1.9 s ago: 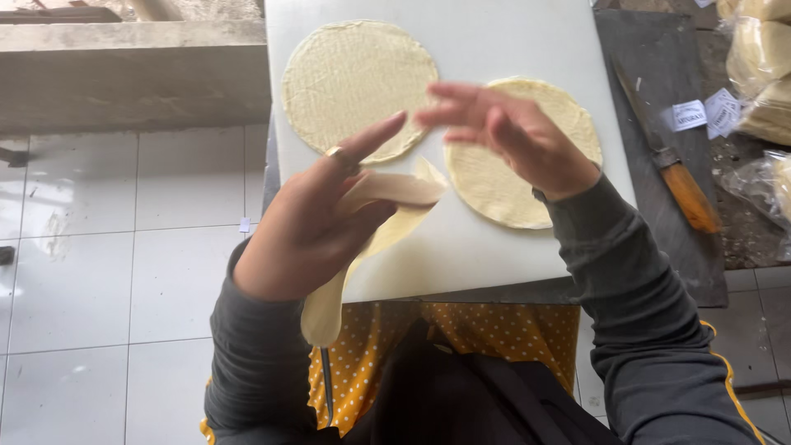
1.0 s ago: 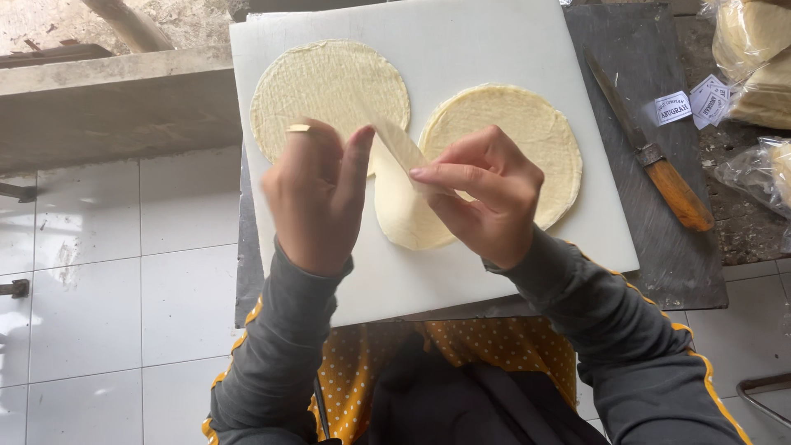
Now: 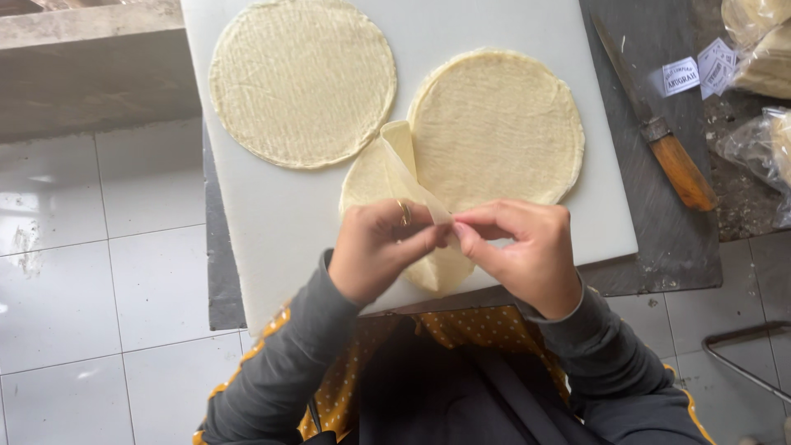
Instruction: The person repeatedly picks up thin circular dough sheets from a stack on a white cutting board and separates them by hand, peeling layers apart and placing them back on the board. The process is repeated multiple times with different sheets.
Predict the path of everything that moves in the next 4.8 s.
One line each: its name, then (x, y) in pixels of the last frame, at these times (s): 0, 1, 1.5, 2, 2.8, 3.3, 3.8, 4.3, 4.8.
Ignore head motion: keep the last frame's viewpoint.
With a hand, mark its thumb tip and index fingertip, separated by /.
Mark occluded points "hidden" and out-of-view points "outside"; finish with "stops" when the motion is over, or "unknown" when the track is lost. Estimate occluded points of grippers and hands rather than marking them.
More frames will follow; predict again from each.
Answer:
thin round dough sheet: (402, 185) (412, 207) (405, 208) (413, 216) (414, 217) stops
thin round dough sheet: (393, 185) (402, 211) (397, 211) (402, 214) (404, 217) stops
left hand: (438, 230)/(441, 225) (439, 265)/(433, 264) (435, 273)/(444, 255) (410, 235)/(416, 233) (445, 257)/(446, 250) (439, 260)/(439, 252) (430, 247)/(432, 245) (434, 260)/(437, 252) (441, 261)/(439, 254)
right hand: (458, 227)/(458, 212) (456, 259)/(462, 251) (452, 269)/(454, 246) (471, 273)/(470, 255) (454, 241)/(458, 238) (458, 242)/(461, 238) (445, 246)/(455, 243) (449, 250)/(451, 238) (449, 246)/(457, 243)

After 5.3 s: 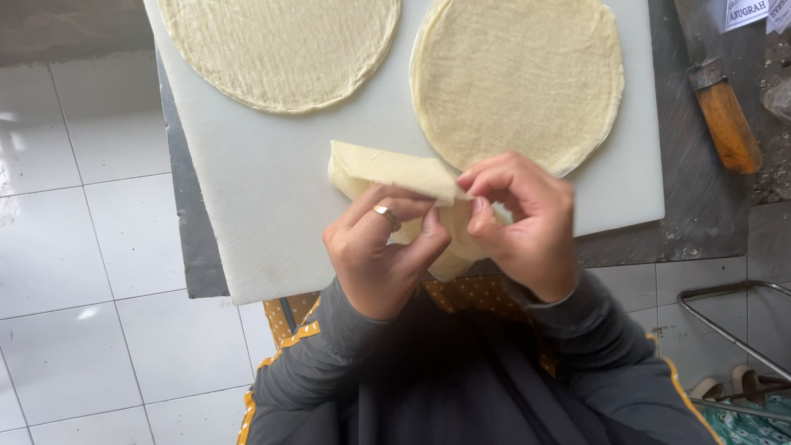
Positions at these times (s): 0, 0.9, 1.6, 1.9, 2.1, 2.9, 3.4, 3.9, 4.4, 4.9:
thin round dough sheet: (418, 180) (459, 179) (454, 178) (452, 174) (454, 186) (458, 176) (453, 143) (450, 144) (463, 145) (458, 155)
thin round dough sheet: (405, 178) (452, 183) (441, 175) (439, 172) (441, 184) (447, 173) (442, 141) (441, 141) (450, 144) (447, 152)
left hand: (434, 206)/(425, 204) (448, 161)/(429, 159) (432, 155)/(419, 146) (414, 152)/(389, 128) (428, 150)/(419, 141) (428, 157)/(431, 140) (426, 152)/(401, 115) (454, 168)/(433, 166) (431, 173)/(424, 147) (469, 178)/(436, 170)
right hand: (475, 191)/(474, 191) (456, 154)/(452, 144) (454, 140)/(442, 128) (472, 138)/(450, 133) (457, 160)/(455, 146) (458, 147)/(458, 134) (481, 140)/(461, 118) (462, 154)/(455, 124) (504, 121)/(499, 130) (452, 182)/(461, 137)

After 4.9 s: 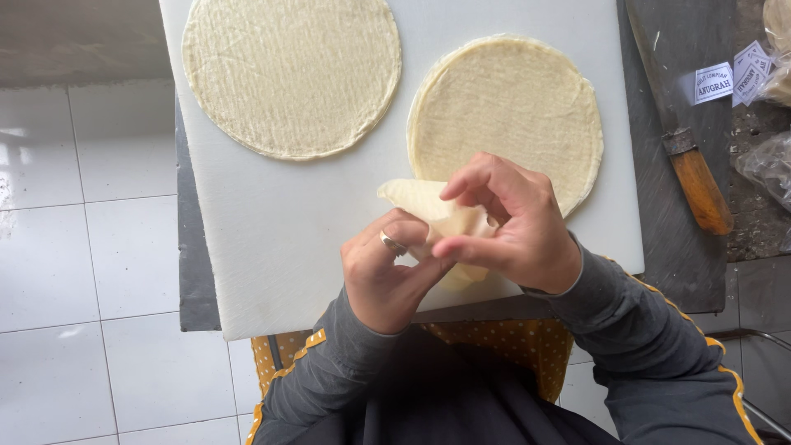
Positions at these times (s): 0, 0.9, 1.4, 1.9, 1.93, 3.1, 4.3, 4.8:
thin round dough sheet: (447, 222) (447, 250) (442, 234) (426, 248) (425, 245) (443, 228) (440, 240) (439, 237)
thin round dough sheet: (438, 219) (436, 250) (433, 232) (405, 236) (402, 237) (425, 229) (411, 215) (424, 235)
left hand: (458, 242)/(427, 236) (428, 220)/(422, 220) (409, 220)/(414, 215) (442, 303)/(413, 285) (439, 284)/(415, 264) (418, 205)/(403, 201) (428, 218)/(382, 187) (409, 205)/(398, 198)
right hand: (441, 251)/(451, 204) (452, 229)/(471, 222) (470, 217)/(461, 217) (481, 290)/(502, 255) (477, 281)/(489, 228) (465, 186)/(446, 180) (444, 222)/(437, 208) (454, 206)/(446, 188)

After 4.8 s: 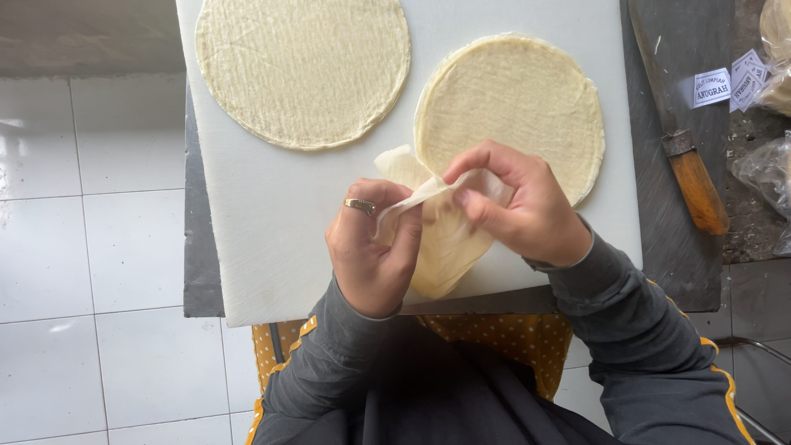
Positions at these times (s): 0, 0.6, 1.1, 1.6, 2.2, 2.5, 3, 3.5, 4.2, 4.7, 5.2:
thin round dough sheet: (445, 231) (441, 245) (443, 249) (444, 256) (441, 245) stops
left hand: (417, 199)/(407, 191) (425, 209)/(425, 192) (428, 213)/(423, 202) (431, 217)/(426, 207) (429, 223)/(417, 199) (422, 222)/(415, 200) (427, 218)/(408, 205) (432, 222)/(428, 196) (423, 213)/(409, 201) (418, 219)/(412, 189) (428, 209)/(422, 198)
right hand: (461, 201)/(453, 184) (441, 200)/(447, 184) (447, 196)/(459, 191) (438, 211)/(446, 188) (447, 190)/(451, 184) (447, 192)/(456, 186) (445, 196)/(461, 188) (446, 196)/(450, 185) (445, 201)/(458, 195) (455, 205)/(464, 203) (444, 209)/(446, 191)

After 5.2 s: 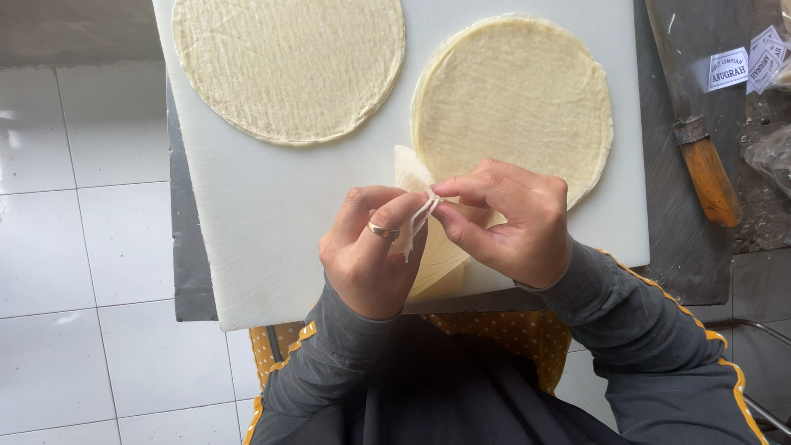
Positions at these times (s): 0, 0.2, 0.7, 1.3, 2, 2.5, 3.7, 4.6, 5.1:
thin round dough sheet: (439, 245) (439, 241) (439, 234) (444, 234) (443, 241) (452, 196) (500, 178) (615, 395) outside
thin round dough sheet: (426, 222) (425, 220) (424, 222) (419, 228) (417, 229) (388, 196) (386, 210) (316, 232) (316, 232)
left hand: (424, 203)/(418, 192) (421, 200)/(411, 191) (409, 199)/(396, 194) (405, 203)/(403, 193) (415, 209)/(407, 204) (346, 195)/(359, 198) (343, 203)/(344, 200) (513, 358)/(513, 296) (532, 138)/(503, 117)
right hand: (442, 202)/(444, 184) (442, 194)/(445, 186) (464, 189)/(467, 184) (449, 201)/(447, 192) (440, 222)/(434, 201) (468, 169)/(462, 174) (537, 151)/(526, 152) (588, 338)/(556, 312) (775, 125)/outside

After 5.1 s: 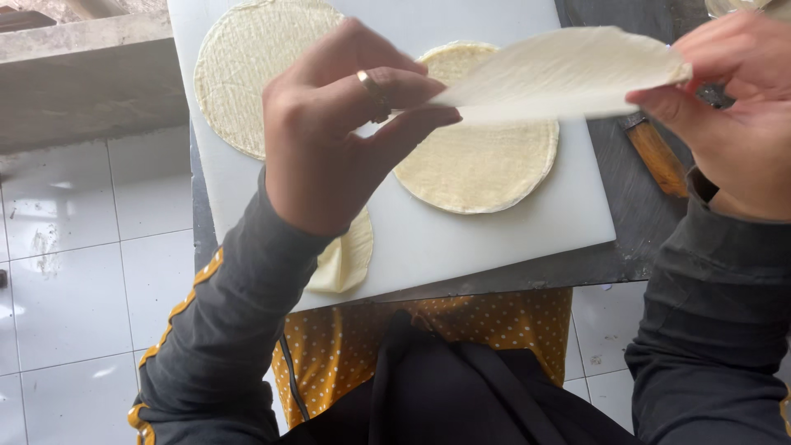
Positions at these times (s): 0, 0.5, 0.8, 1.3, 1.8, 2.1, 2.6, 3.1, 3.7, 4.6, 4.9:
thin round dough sheet: (562, 77) (468, 122) (468, 126) (468, 126) (468, 126) (468, 126) hidden hidden hidden hidden hidden
thin round dough sheet: (340, 253) (340, 253) (340, 253) (325, 228) (347, 245) (439, 257) (491, 130) (480, 124) (474, 127) stops
textured round dough sheet: (266, 74) (266, 74) (266, 74) (266, 74) (266, 74) (266, 74) (266, 74) (266, 74) (266, 74) (316, 85) (316, 88)
left hand: (434, 122)/(413, 110) (414, 187)/(418, 184) (406, 176)/(395, 164) (332, 182)/(298, 174) (359, 240)/(319, 186) (414, 270)/(402, 199) (437, 84)/(418, 62) (400, 98)/(391, 56) (372, 103)/(344, 93) (345, 104)/(356, 107) (354, 124)/(358, 122)
right hand: (632, 104)/(650, 85) (544, 165)/(536, 155) (553, 166)/(535, 158) (467, 199)/(459, 185) (435, 215)/(435, 203) (551, 218)/(555, 214) (540, 65)/(543, 48) (537, 71)/(540, 48) (497, 115)/(495, 85) (363, 107)/(356, 85) (374, 119)/(376, 104)

